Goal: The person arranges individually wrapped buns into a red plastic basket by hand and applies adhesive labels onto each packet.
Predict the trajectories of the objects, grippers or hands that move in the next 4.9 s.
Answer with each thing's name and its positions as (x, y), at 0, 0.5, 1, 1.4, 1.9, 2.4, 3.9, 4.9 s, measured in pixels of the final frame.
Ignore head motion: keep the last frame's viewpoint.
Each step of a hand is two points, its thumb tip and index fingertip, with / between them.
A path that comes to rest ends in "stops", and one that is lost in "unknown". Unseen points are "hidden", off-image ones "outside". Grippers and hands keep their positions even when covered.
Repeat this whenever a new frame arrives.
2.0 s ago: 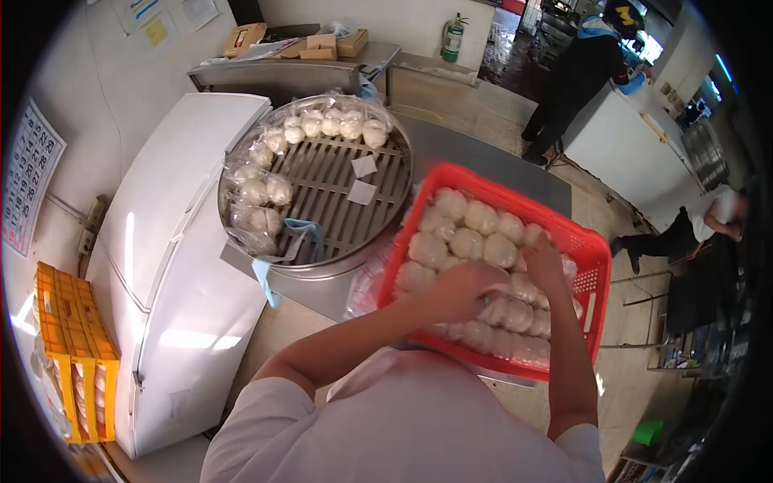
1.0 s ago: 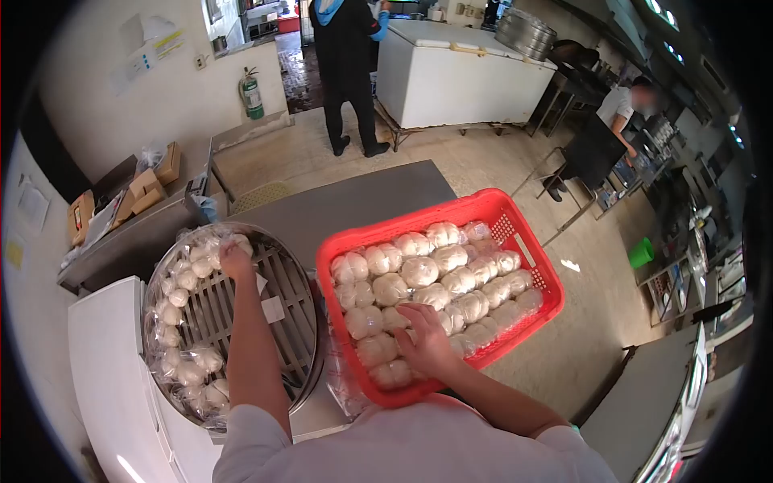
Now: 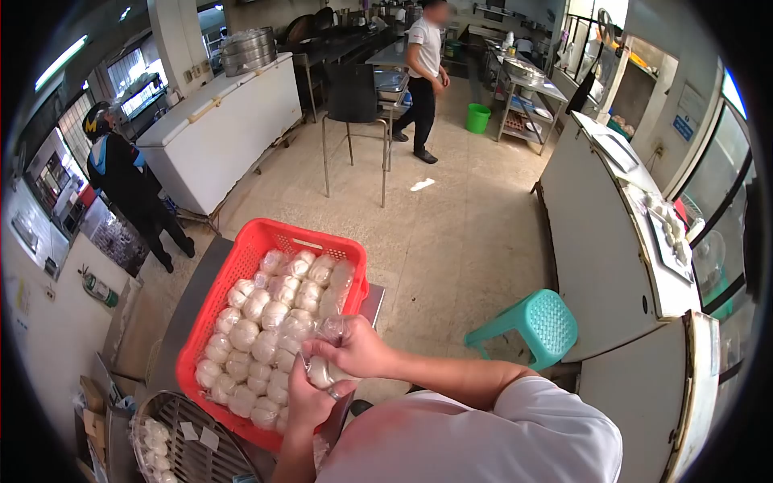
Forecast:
plastic-wrapped bun packet: (322, 368) (400, 350) (371, 327) (327, 329) (300, 352) (272, 277) hidden hidden
light blue label backing strip: outside outside outside outside outside outside (161, 406) (205, 414)
left hand: (355, 383)/(326, 340) (435, 350)/(408, 323) (393, 326)/(367, 303) (350, 334)/(327, 311) (281, 353)/(304, 341) (262, 354)/(257, 350) (40, 336)/(39, 329) (220, 426)/(210, 427)
right hand: (310, 345)/(315, 346) (391, 328)/(383, 335) (382, 326)/(363, 313) (328, 335)/(309, 319) (301, 363)/(270, 344) (256, 274)/(262, 274) (257, 295)/(256, 278) (253, 293)/(254, 278)

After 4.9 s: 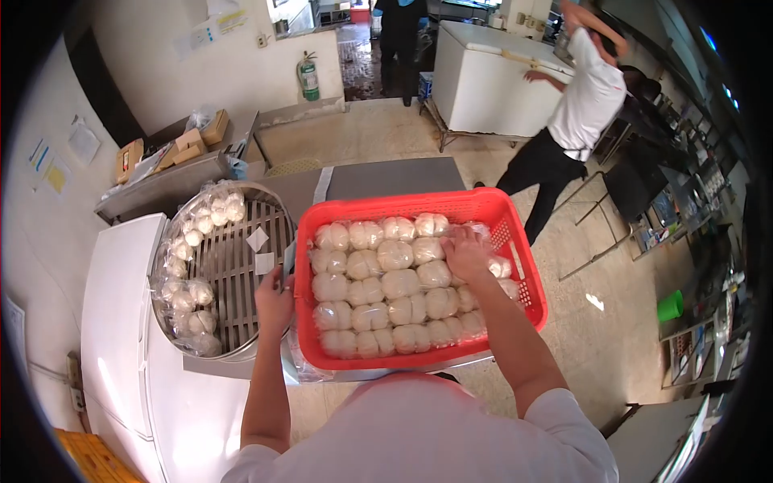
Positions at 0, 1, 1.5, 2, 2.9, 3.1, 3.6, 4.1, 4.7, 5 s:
plastic-wrapped bun packet: (201, 291) (201, 291) (201, 291) (201, 293) (364, 331) (408, 356) (513, 368) (555, 368) (510, 374) (480, 343)
light blue label backing strip: (290, 256) (339, 192) stops
left hand: (288, 279)/(280, 268) (432, 312)/(434, 303) (278, 300)/(279, 294) (200, 282)/(180, 282) (375, 318)/(372, 310) (466, 343)/(466, 335) (519, 389)/(528, 359) (566, 393)/(574, 361) (524, 360)/(537, 355) (482, 339)/(499, 334)
right hand: (442, 240)/(454, 230) (437, 251)/(451, 233) (313, 317)/(316, 285) (296, 338)/(297, 306) (354, 328)/(360, 292) (408, 333)/(409, 326) (538, 346)/(530, 346) (592, 386)/(584, 342) (522, 396)/(539, 368) (479, 370)/(506, 335)

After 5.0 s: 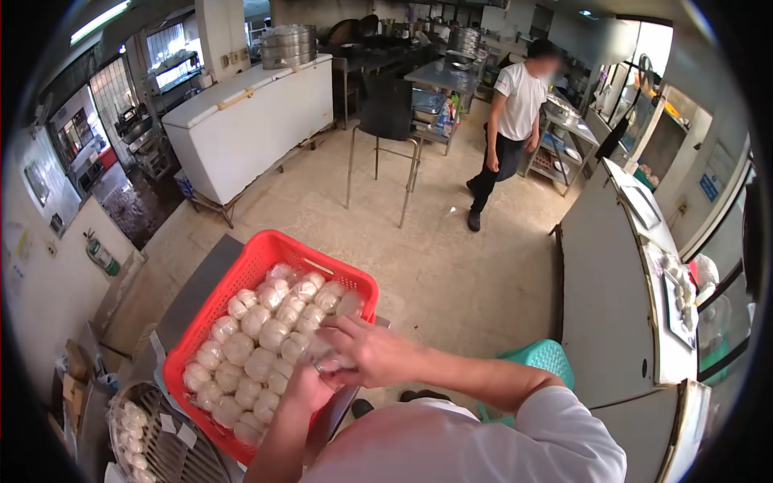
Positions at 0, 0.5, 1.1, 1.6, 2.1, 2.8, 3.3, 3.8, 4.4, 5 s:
plastic-wrapped bun packet: (329, 355) (324, 368) (438, 417) (618, 453) (477, 472) (488, 451) (378, 403) (280, 389) (279, 350) (298, 371)
left hand: (324, 351)/(336, 334) (331, 363)/(333, 349) (459, 435)/(455, 399) outside/(543, 452) (489, 475)/(495, 467) (495, 461)/(501, 443) (390, 424)/(389, 380) (288, 399)/(272, 368) (299, 363)/(293, 337) (306, 367)/(317, 368)
right hand: (338, 376)/(327, 336) (328, 383)/(325, 347) (443, 437)/(458, 409) (614, 467)/(647, 444) outside/(497, 469) (569, 452)/(606, 406) (383, 392)/(374, 389) (258, 381)/(250, 370) (262, 350)/(257, 354) (307, 382)/(299, 335)

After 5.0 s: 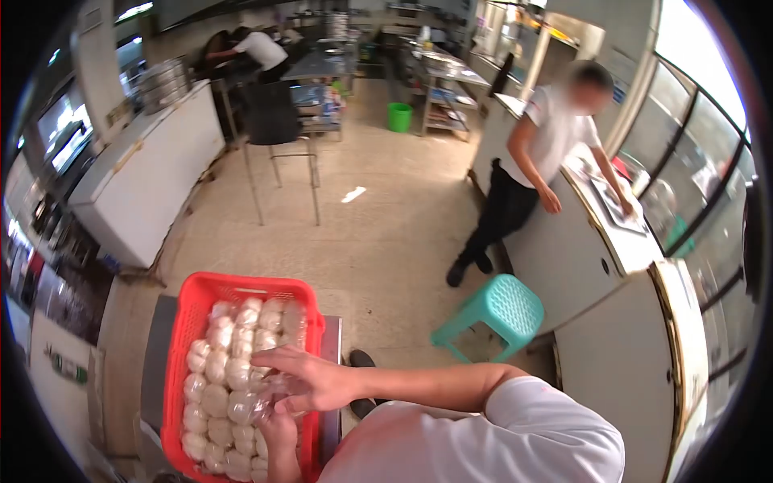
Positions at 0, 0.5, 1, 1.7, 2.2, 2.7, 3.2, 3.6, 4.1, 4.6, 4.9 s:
plastic-wrapped bun packet: (273, 398) (280, 413) (274, 386) (283, 401) (321, 409) (358, 422) (363, 428) (358, 422) (350, 419) (353, 425) (354, 414)
left hand: (278, 391)/(289, 388) (282, 403)/(288, 402) (274, 405)/(253, 372) (306, 409)/(280, 372) (334, 415)/(325, 395) (381, 433)/(375, 418) (380, 437)/(375, 416) (371, 428)/(367, 409) (375, 432)/(364, 406) (348, 426)/(360, 404) (348, 418)/(354, 395)
right hand: (283, 405)/(255, 363) (289, 422)/(286, 413) (261, 384)/(256, 380) (267, 389)/(265, 390) (308, 409)/(305, 406) (350, 429)/(337, 417) (353, 433)/(346, 422) (351, 431)/(343, 424) (344, 418)/(330, 411) (366, 443)/(353, 410) (358, 436)/(356, 400)

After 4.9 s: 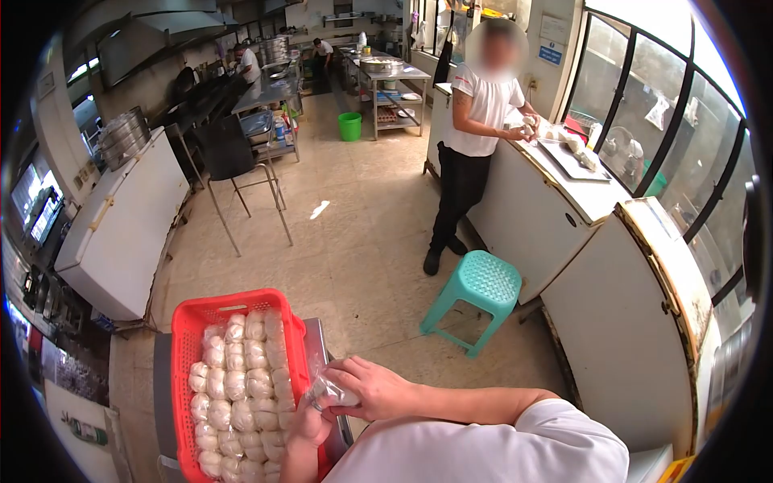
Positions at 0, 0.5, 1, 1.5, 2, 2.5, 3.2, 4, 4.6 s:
plastic-wrapped bun packet: (332, 390) (331, 384) (306, 381) (247, 331) (198, 307) (223, 352) (215, 355) (213, 351) (212, 348)
left hand: (328, 396)/(333, 376) (320, 391)/(316, 371) (275, 378)/(262, 373) (215, 389)/(217, 384) (217, 329)/(213, 329) (217, 346)/(206, 345) (230, 351)/(211, 352) outside outside
right hand: (338, 410)/(326, 373) (331, 405)/(322, 366) (283, 392)/(256, 362) (221, 358)/(196, 333) (181, 308)/(162, 289) (220, 335)/(211, 338) (209, 330)/(207, 335) (199, 397)/(185, 387) outside

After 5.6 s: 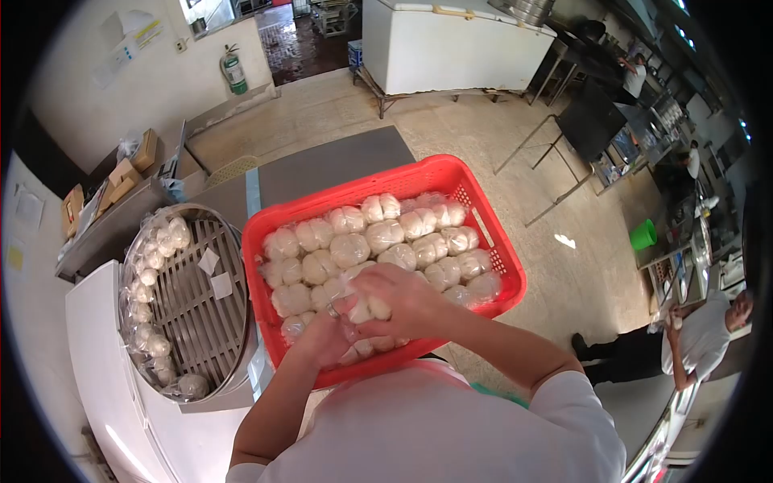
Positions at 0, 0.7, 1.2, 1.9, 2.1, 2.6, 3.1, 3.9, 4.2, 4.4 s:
plastic-wrapped bun packet: (366, 305) (424, 192) (422, 198) (413, 198) stops
plastic-wrapped bun packet: (192, 386) (192, 386) (192, 386) (192, 386) (192, 386) (193, 385) (199, 357) (360, 301) (367, 309) (360, 307)
left hand: (349, 295)/(365, 290) (352, 284)/(358, 273) (366, 290)/(368, 279) (315, 283)/(320, 285) (246, 324)/(253, 323) (195, 395)/(188, 396) (185, 343)/(185, 340) (377, 314)/(373, 284) (388, 327)/(373, 289) (394, 322)/(361, 281)
right hand: (363, 320)/(354, 276) (402, 189)/(411, 189) (400, 187)/(422, 186) (305, 264)/(303, 240) (268, 315)/(260, 297) (247, 366)/(236, 353) (243, 376)/(219, 341) (360, 285)/(351, 282) (356, 291)/(351, 287) (353, 282)/(346, 284)

